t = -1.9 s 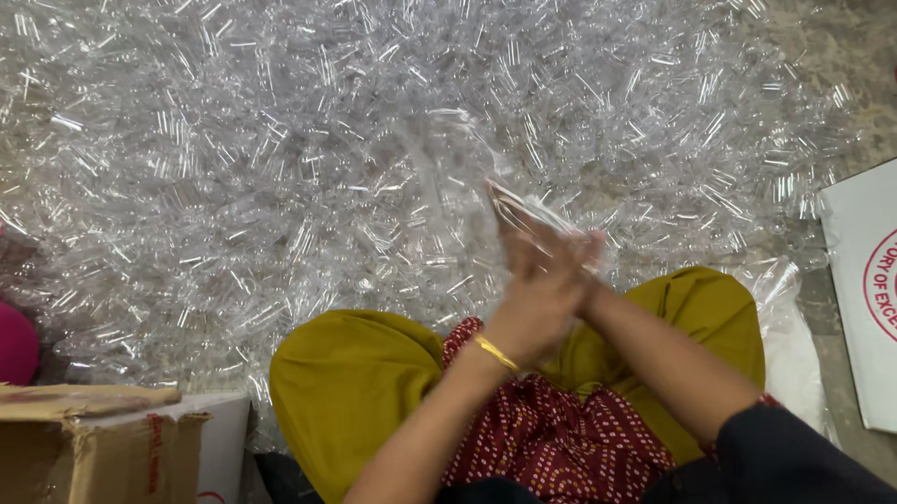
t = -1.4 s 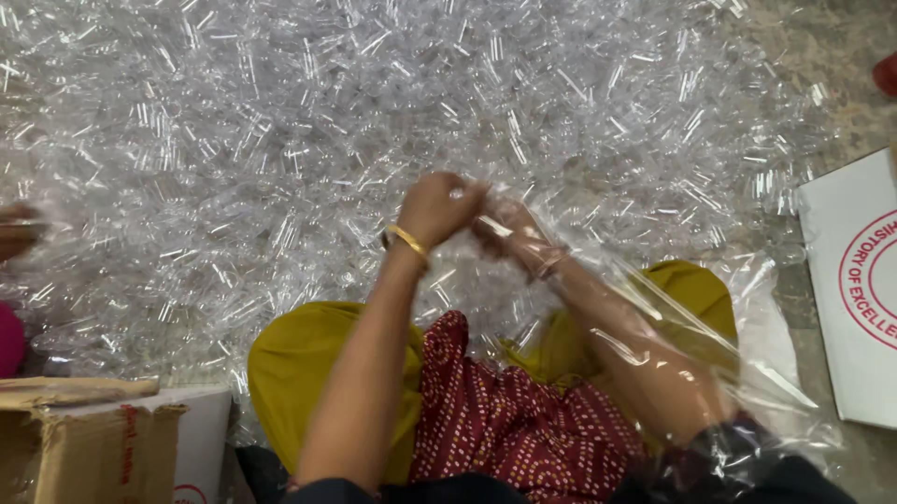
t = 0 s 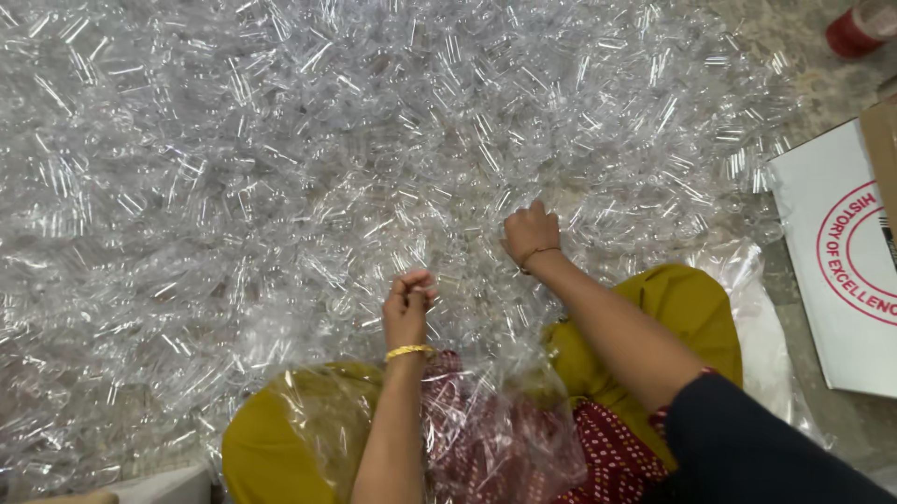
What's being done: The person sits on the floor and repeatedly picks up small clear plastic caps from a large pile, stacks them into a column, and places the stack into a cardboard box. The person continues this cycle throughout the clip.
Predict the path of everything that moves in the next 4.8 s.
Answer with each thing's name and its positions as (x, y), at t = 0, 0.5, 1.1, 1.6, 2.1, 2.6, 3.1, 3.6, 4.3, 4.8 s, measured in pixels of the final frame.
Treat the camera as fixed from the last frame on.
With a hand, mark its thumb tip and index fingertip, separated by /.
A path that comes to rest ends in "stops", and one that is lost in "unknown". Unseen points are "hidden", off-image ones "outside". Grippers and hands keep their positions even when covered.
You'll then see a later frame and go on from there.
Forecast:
long stack of clear plastic caps: (423, 287) (457, 302) (465, 306) (452, 299) (455, 287) (450, 283) (453, 303) (467, 306) (465, 293) (461, 290)
left hand: (421, 287)/(428, 275) (456, 302)/(463, 292) (465, 308)/(471, 296) (453, 294)/(454, 280) (450, 285)/(445, 266) (432, 276)/(444, 268) (430, 278)/(456, 273) (474, 295)/(474, 295) (477, 297)/(463, 292) (468, 295)/(448, 287)
right hand: (513, 234)/(517, 233) (552, 226)/(554, 223) (664, 209)/(643, 203) (481, 254)/(469, 230) (512, 254)/(499, 227) (528, 223)/(528, 186) (526, 223)/(534, 195) (511, 248)/(502, 229) (500, 264)/(495, 265) (535, 241)/(536, 244)

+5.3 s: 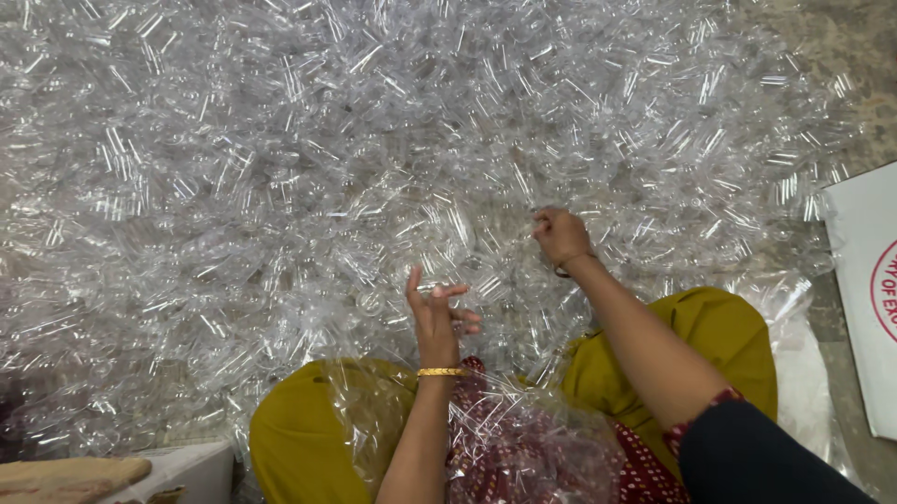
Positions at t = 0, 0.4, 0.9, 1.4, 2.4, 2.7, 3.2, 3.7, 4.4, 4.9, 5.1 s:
long stack of clear plastic caps: (455, 301) (489, 328) (485, 325) (504, 334) (481, 322) (493, 325) (512, 322) (498, 334) (497, 338) (509, 336) (508, 337)
left hand: (436, 286)/(421, 267) (461, 293)/(486, 274) (473, 306)/(487, 289) (485, 306)/(514, 299) (474, 307)/(484, 289) (495, 315)/(505, 301) (511, 333)/(507, 302) (483, 326)/(496, 332) (484, 330)/(506, 312) stops
right hand: (538, 221)/(536, 210) (514, 294)/(503, 281) (558, 322)/(553, 294) (559, 285)/(555, 275) (655, 276)/(663, 260) outside/(860, 257) (546, 297)/(533, 302) (541, 322)/(511, 288) (547, 288)/(569, 242) (548, 298)/(541, 299) (555, 296)/(548, 294)

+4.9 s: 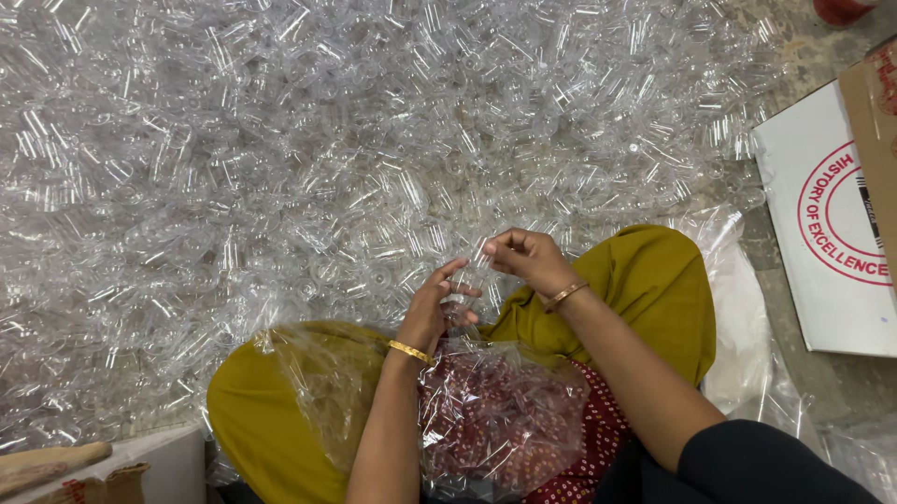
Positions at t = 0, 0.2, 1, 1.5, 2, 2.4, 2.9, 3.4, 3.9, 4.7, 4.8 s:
long stack of clear plastic caps: (464, 284) (462, 285) (441, 275) (427, 274) (436, 288) (452, 273) (450, 276) (449, 303) (455, 302) (427, 267) (430, 258)
left hand: (444, 281)/(463, 263) (444, 278)/(464, 265) (450, 280)/(434, 256) (407, 266)/(418, 267) (420, 282)/(440, 269) (440, 265)/(443, 244) (431, 268)/(460, 261) (419, 268)/(439, 241) (427, 279)/(438, 240) (434, 285)/(411, 231) (416, 291)/(408, 235)
right hand: (497, 244)/(492, 247) (507, 245)/(501, 245) (476, 284)/(472, 281) (528, 243)/(530, 246) (479, 253)/(480, 213) (491, 227)/(480, 225) (485, 257)/(457, 247) (571, 218)/(563, 208) (562, 223)/(552, 215) (519, 255)/(515, 220) (520, 228)/(533, 190)

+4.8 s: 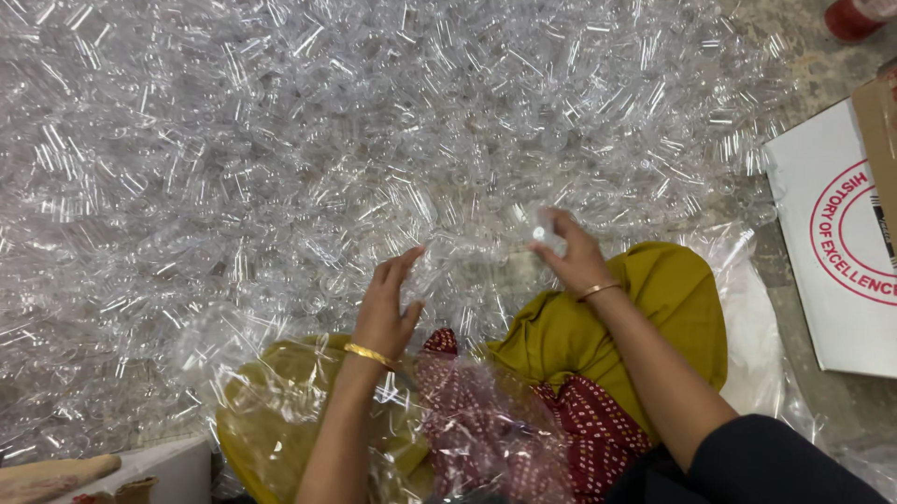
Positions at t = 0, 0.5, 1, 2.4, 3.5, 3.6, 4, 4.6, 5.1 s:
long stack of clear plastic caps: (437, 273) (471, 265) (433, 255) (417, 253) (415, 227) (411, 226) (429, 223) (422, 235) (452, 208)
left hand: (423, 305)/(415, 249) (461, 319)/(448, 270) (433, 305)/(415, 261) (446, 298)/(425, 273) (442, 297)/(415, 254) (442, 295)/(414, 254) (449, 294)/(422, 252) (448, 292)/(420, 259) (457, 302)/(432, 267)
right hand: (527, 242)/(541, 205) (512, 221)/(496, 205) (513, 241)/(515, 234) (497, 276)/(489, 276) (486, 310)/(495, 294) (485, 328)/(491, 309) (468, 308)/(466, 276) (498, 273)/(490, 243) (495, 119)/(481, 130)

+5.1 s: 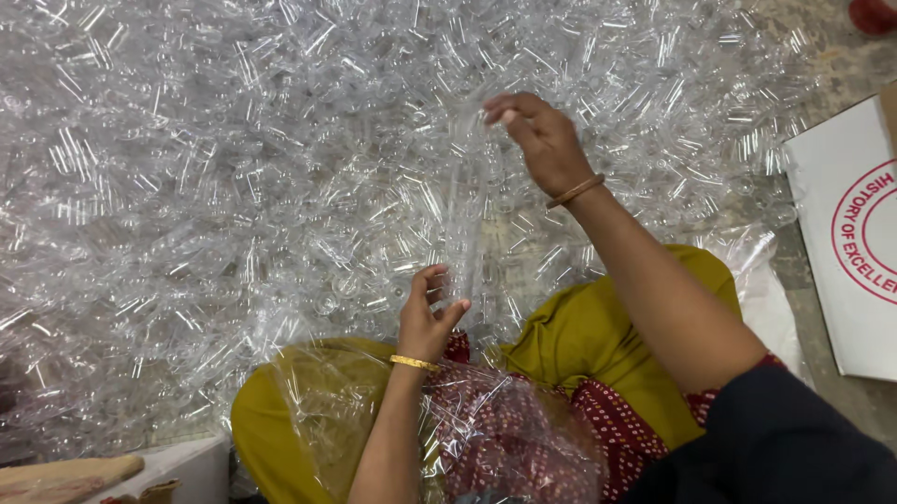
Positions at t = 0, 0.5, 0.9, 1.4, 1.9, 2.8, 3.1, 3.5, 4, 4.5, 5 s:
clear plastic bag: (426, 420) (426, 420) (426, 420) (426, 420) (426, 420) (426, 420) (426, 420) (426, 420) (426, 420) (426, 420) (342, 342)
long stack of clear plastic caps: (464, 210) (441, 218) (459, 214) (472, 226) (489, 234) (461, 236) (472, 247) (534, 219) (474, 237) (466, 240) (536, 172)
left hand: (467, 304)/(442, 269) (462, 299)/(441, 262) (470, 302)/(443, 262) (474, 306)/(444, 264) (470, 307)/(445, 266) (417, 295)/(362, 227) (378, 272)/(371, 226) (404, 269)/(416, 252) (352, 267)/(358, 267) (379, 239)/(354, 225) (372, 310)/(375, 286)
right hand: (508, 121)/(494, 132) (504, 260)/(512, 222) (479, 326)/(473, 275) (481, 315)/(475, 286) (496, 280)/(507, 222) (485, 311)/(490, 267) (553, 267)/(554, 233) (603, 212)/(573, 198) (567, 247)/(564, 206) (543, 273)/(543, 234) (564, 261)/(582, 222)

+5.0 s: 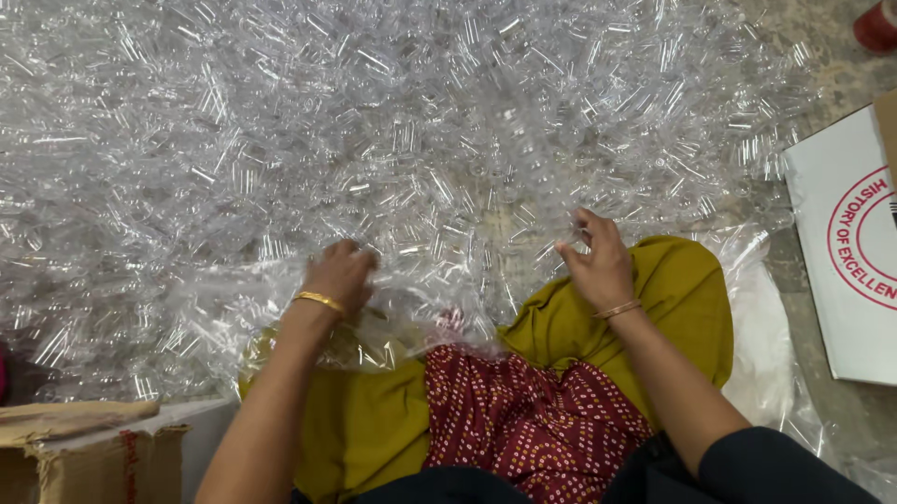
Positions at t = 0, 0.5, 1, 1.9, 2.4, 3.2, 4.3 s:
clear plastic bag: (343, 308) (337, 266) (329, 265) (535, 225) (567, 278) (486, 282) (486, 282)
long stack of clear plastic caps: (535, 161) (513, 195) (508, 224) (443, 206) (507, 221) (482, 199) (482, 199)
short stack of clear plastic caps: hidden hidden hidden hidden hidden (379, 252) (414, 244)
left hand: (374, 285)/(378, 263) (421, 221)/(435, 216) (414, 180)/(427, 162) (718, 353)/(715, 334) (632, 316)/(647, 282) (377, 261)/(375, 236) (427, 262)/(410, 225)
right hand: (558, 246)/(577, 209) (567, 260)/(576, 219) (590, 246)/(585, 209) (502, 282)/(480, 249) (554, 303)/(548, 291) (459, 238)/(456, 228) (436, 201)/(426, 188)

